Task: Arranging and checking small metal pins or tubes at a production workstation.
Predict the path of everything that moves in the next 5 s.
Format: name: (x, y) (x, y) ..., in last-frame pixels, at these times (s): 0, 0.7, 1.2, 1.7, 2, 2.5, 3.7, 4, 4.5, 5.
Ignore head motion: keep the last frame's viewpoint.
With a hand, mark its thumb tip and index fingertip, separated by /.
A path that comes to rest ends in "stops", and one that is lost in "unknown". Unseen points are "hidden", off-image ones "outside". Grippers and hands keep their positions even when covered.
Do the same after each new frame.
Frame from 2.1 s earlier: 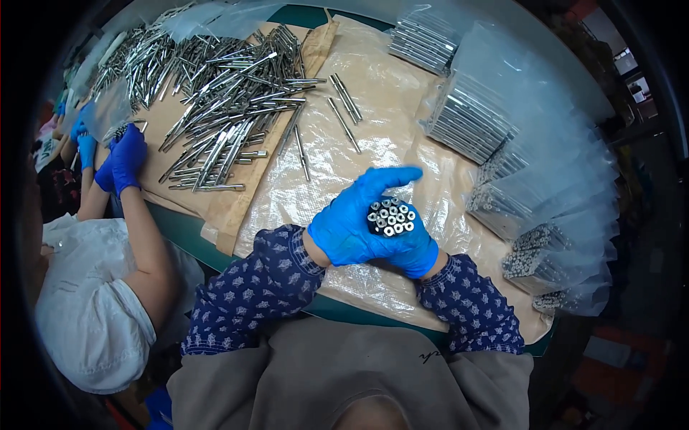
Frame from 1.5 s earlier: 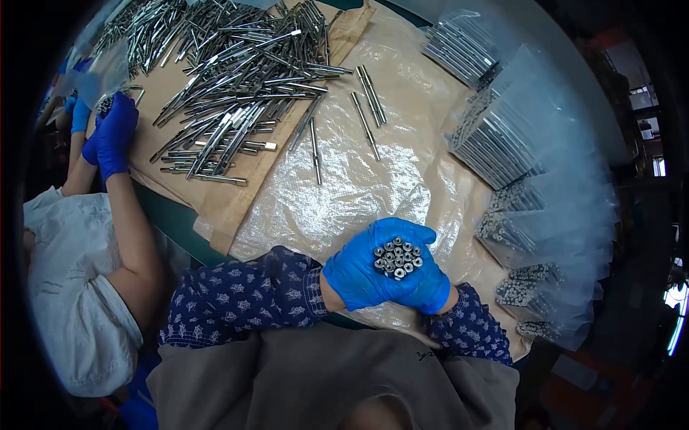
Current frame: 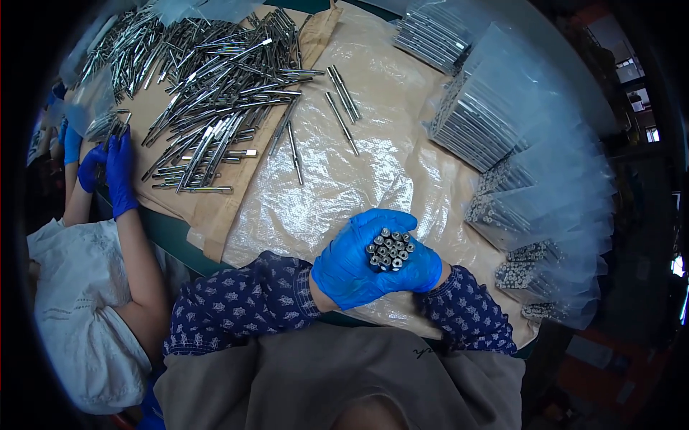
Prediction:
bundle of metal pins: (391, 250) (387, 252) (397, 217) (396, 221) (393, 223) (390, 243) (376, 237) (365, 227) (357, 225) (355, 225)
single metal pin: hidden hidden hidden hidden hidden (417, 239) (462, 280) (459, 315) (474, 316) (477, 323)
left hand: (410, 274)/(406, 222) (411, 272)/(417, 223) (414, 239)/(419, 203) (403, 247)/(413, 218) (393, 250)/(412, 209) (390, 265)/(413, 203) (398, 260)/(407, 231) (384, 251)/(398, 220) (377, 252)/(390, 220) (376, 249)/(386, 215)
right hand: (371, 290)/(355, 241) (363, 281)/(349, 231) (404, 260)/(396, 222) (410, 238)/(416, 221) (403, 236)/(413, 217) (400, 251)/(403, 226) (470, 285)/(467, 271) (452, 325)/(466, 314) (465, 324)/(473, 315) (482, 324)/(463, 329)

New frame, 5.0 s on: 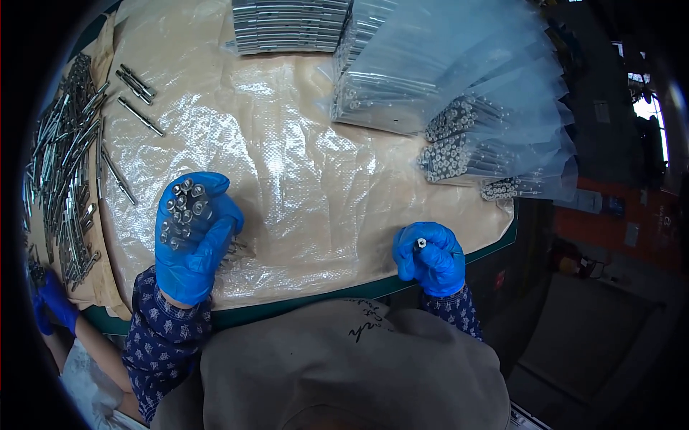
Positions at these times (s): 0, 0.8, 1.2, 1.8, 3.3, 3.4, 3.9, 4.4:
bundle of metal pins: (185, 215) (185, 215) (181, 216) (180, 203) (220, 197) (214, 196) (198, 195) (219, 204)
single metal pin: (421, 244) (432, 240) (410, 281) (402, 286) hidden hidden hidden hidden
left hand: (227, 224)/(217, 178) (224, 224)/(213, 181) (221, 223)/(209, 174) (218, 215)/(211, 167) (245, 216)/(230, 171) (243, 212)/(225, 169) (231, 197)/(218, 161) (246, 205)/(221, 171)
right hand: (426, 245)/(407, 256) (437, 234)/(422, 261) (413, 286)/(407, 281) (400, 295)/(404, 282) (246, 213)/(238, 159) (244, 222)/(231, 145) (222, 259)/(203, 140) (213, 242)/(210, 148)

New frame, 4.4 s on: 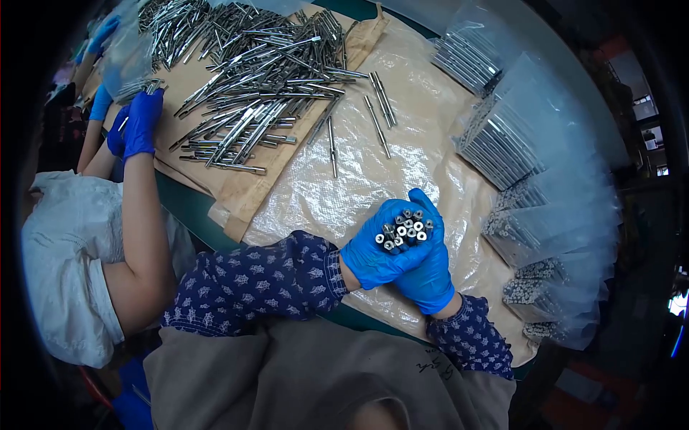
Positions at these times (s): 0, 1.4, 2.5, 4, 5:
bundle of metal pins: (404, 232) (428, 249) (427, 227) (423, 233) (422, 230)
left hand: (426, 246)/(422, 216) (434, 269)/(441, 227) (436, 266)/(431, 209) (413, 256)/(435, 219) (409, 249)/(432, 225)
right hand: (381, 251)/(415, 195) (387, 274)/(393, 239) (395, 259)/(399, 227) (401, 252)/(396, 212) (394, 251)/(392, 205)

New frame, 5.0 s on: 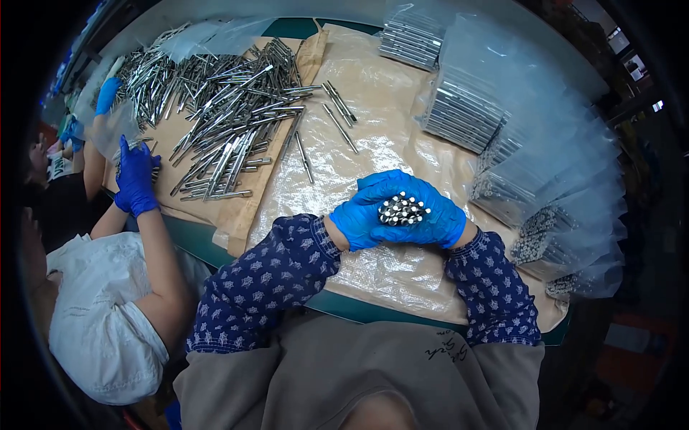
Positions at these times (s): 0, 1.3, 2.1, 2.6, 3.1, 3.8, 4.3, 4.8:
bundle of metal pins: (402, 211) (357, 188) (343, 187) (334, 182) (330, 180) (335, 187) (339, 194) (339, 196)
left hand: (399, 233)/(414, 205) (357, 164)/(379, 150) (348, 165)/(364, 140) (269, 149)/(353, 131) (269, 143)/(352, 129) (276, 152)/(353, 142) (279, 156)/(365, 145) (263, 169)/(358, 152)
right hand: (376, 236)/(362, 194) (413, 178)/(407, 164) (434, 175)/(404, 151) (473, 155)/(405, 146) (477, 160)/(404, 148) (470, 159)/(404, 151) stops

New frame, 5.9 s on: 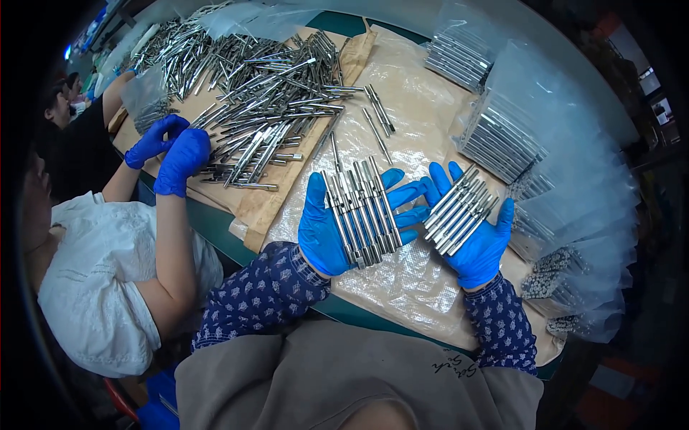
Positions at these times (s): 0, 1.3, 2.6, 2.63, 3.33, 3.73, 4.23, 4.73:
bundle of metal pins: (362, 213) (350, 199) (354, 204) (354, 205) (372, 219) (363, 222) (426, 229) (443, 234)
left hand: (316, 167)/(402, 171) (303, 155)/(388, 156) (309, 159)/(392, 162) (309, 159)/(393, 163) (339, 172)/(405, 178) (360, 208)/(389, 188) (424, 250)/(438, 219) (415, 244)/(432, 195)
right hand: (512, 196)/(451, 168) (519, 192)/(445, 166) (484, 196)/(444, 172) (471, 199)/(444, 175) (419, 235)/(409, 213) (391, 240)/(339, 232) (393, 257)/(409, 185) (414, 239)/(413, 229)

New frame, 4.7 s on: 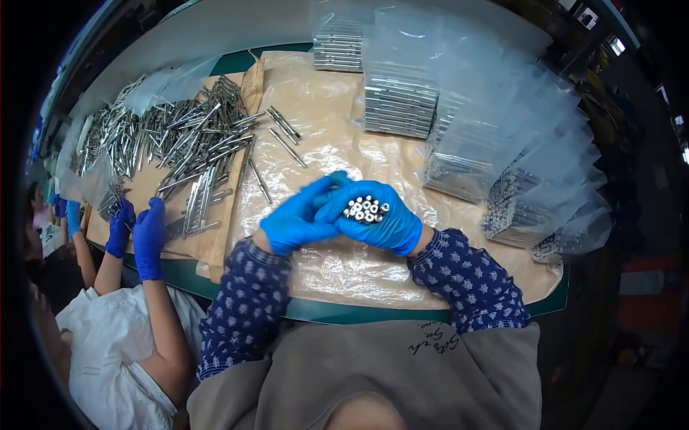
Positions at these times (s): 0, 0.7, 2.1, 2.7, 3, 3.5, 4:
bundle of metal pins: (366, 210) (357, 213) (469, 119) hidden hidden hidden hidden
clear plastic bag of pins: (463, 154) (463, 154) (476, 142) (468, 148) (432, 235) (432, 245) (477, 139)
left hand: (339, 228)/(350, 179) (378, 215)/(389, 205) (456, 129)/(459, 129) (448, 156)/(448, 150) (389, 271)/(390, 268) (389, 281)/(389, 277) (457, 135)/(447, 129)
right hand: (338, 223)/(333, 215) (333, 221)/(325, 200) (496, 139)/(489, 125) (508, 164)/(513, 154) (469, 276)/(470, 274) (479, 280)/(480, 274) (532, 158)/(532, 154)

